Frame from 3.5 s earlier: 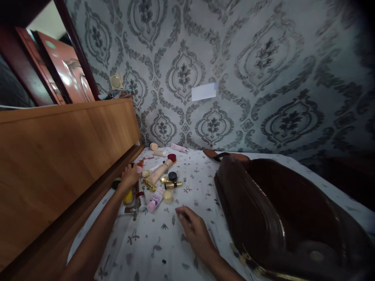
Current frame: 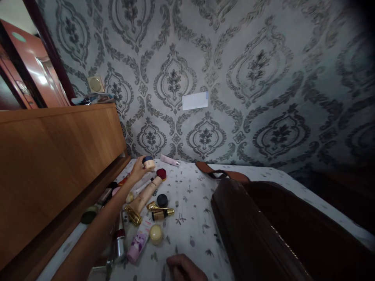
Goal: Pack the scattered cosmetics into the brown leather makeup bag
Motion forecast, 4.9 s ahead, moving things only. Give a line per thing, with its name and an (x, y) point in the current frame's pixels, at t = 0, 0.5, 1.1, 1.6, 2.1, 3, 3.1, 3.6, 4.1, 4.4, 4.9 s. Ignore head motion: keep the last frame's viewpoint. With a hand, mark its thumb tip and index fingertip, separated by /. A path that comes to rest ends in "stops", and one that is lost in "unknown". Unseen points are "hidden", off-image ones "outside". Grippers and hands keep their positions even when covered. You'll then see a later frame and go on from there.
peach cream jar with navy lid: (149, 163) (161, 176) (175, 217) (180, 237) (181, 240) (181, 243) stops
left hand: (151, 168)/(148, 157) (161, 184)/(160, 167) (174, 225)/(174, 200) (182, 242)/(180, 213) (181, 246)/(179, 213) (181, 247)/(180, 219) (180, 247)/(180, 219) (179, 247)/(180, 220) (178, 247)/(179, 220) (182, 250)/(181, 221) (181, 250)/(179, 219)

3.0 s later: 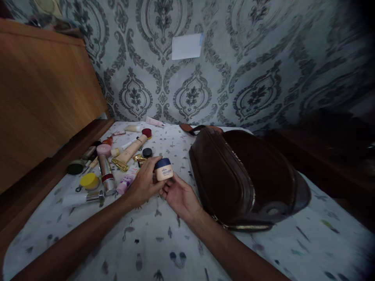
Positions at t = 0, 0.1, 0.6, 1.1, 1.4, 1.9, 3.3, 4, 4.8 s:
peach cream jar with navy lid: (164, 169) (164, 170) (164, 170) (164, 170) (165, 170) (164, 170) (177, 178) (323, 162) (243, 180)
left hand: (163, 177)/(163, 158) (163, 177)/(163, 158) (162, 177)/(164, 158) (162, 178)/(163, 159) (164, 178)/(165, 158) (164, 179)/(163, 158) (175, 186)/(170, 154) (257, 206)/(284, 182) (243, 201)/(265, 184)
right hand: (172, 172)/(167, 172) (172, 173)/(167, 172) (172, 173)/(169, 171) (172, 172)/(169, 170) (173, 170)/(166, 172) (173, 170)/(165, 172) (182, 175)/(175, 163) (332, 161)/(296, 135) (243, 194)/(234, 173)

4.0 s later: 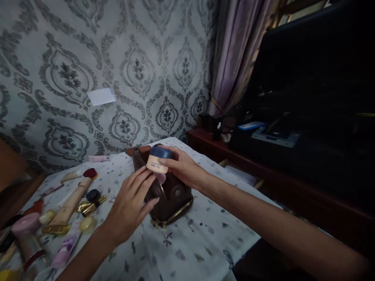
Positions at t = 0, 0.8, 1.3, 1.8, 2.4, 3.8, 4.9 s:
peach cream jar with navy lid: (159, 160) (160, 181) hidden hidden (165, 185) stops
left hand: (156, 197)/(159, 175) (154, 198)/(158, 180) (153, 198)/(158, 179) (153, 199)/(157, 180) (153, 199)/(158, 179) (119, 204)/(123, 195) (39, 215)/(36, 211)
right hand: (157, 160)/(156, 148) (164, 190)/(159, 177) unknown

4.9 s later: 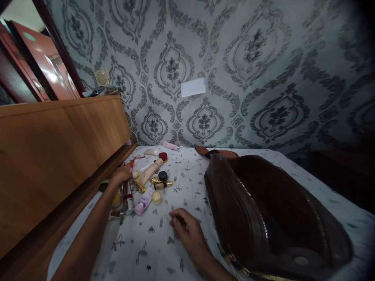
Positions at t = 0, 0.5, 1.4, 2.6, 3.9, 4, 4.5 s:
red cream jar with gold lid: (163, 156) (163, 157) (164, 170) (179, 200) (179, 203) (178, 204) (176, 208)
left hand: (132, 171)/(131, 168) (163, 157)/(161, 153) (160, 165)/(164, 165) (174, 195)/(181, 200) (186, 213)/(176, 199) (186, 215)/(175, 198) (183, 216)/(175, 197)
right hand: (173, 219)/(169, 218) (174, 221)/(169, 221) (174, 214)/(171, 208) (185, 203)/(180, 192) (189, 203)/(178, 198) (186, 205)/(178, 198) (183, 208)/(180, 199)

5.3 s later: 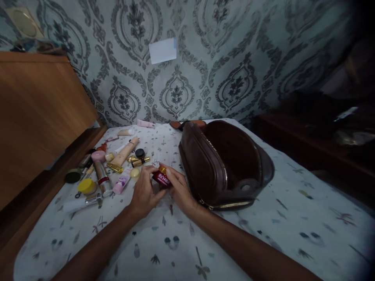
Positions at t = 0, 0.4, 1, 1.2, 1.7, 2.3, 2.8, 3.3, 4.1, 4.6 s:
red cream jar with gold lid: (162, 176) (162, 175) (186, 172) (201, 166) (235, 158) (275, 141) (272, 139) (269, 136) (276, 131) (279, 131)
left hand: (165, 186)/(158, 170) (166, 184)/(155, 167) (190, 180)/(172, 153) (205, 178)/(183, 145) (211, 176)/(202, 152) (240, 186)/(242, 169) (246, 197)/(256, 194) (239, 191)/(251, 193) (226, 194)/(223, 199) (220, 203)/(221, 199)
right hand: (167, 168)/(159, 164) (166, 164)/(155, 163) (190, 166)/(184, 159) (207, 156)/(191, 154) (251, 136)/(220, 147) (309, 119)/(260, 132) (303, 124)/(259, 130) (294, 121)/(262, 125) (289, 115)/(270, 125) (295, 115)/(271, 123)

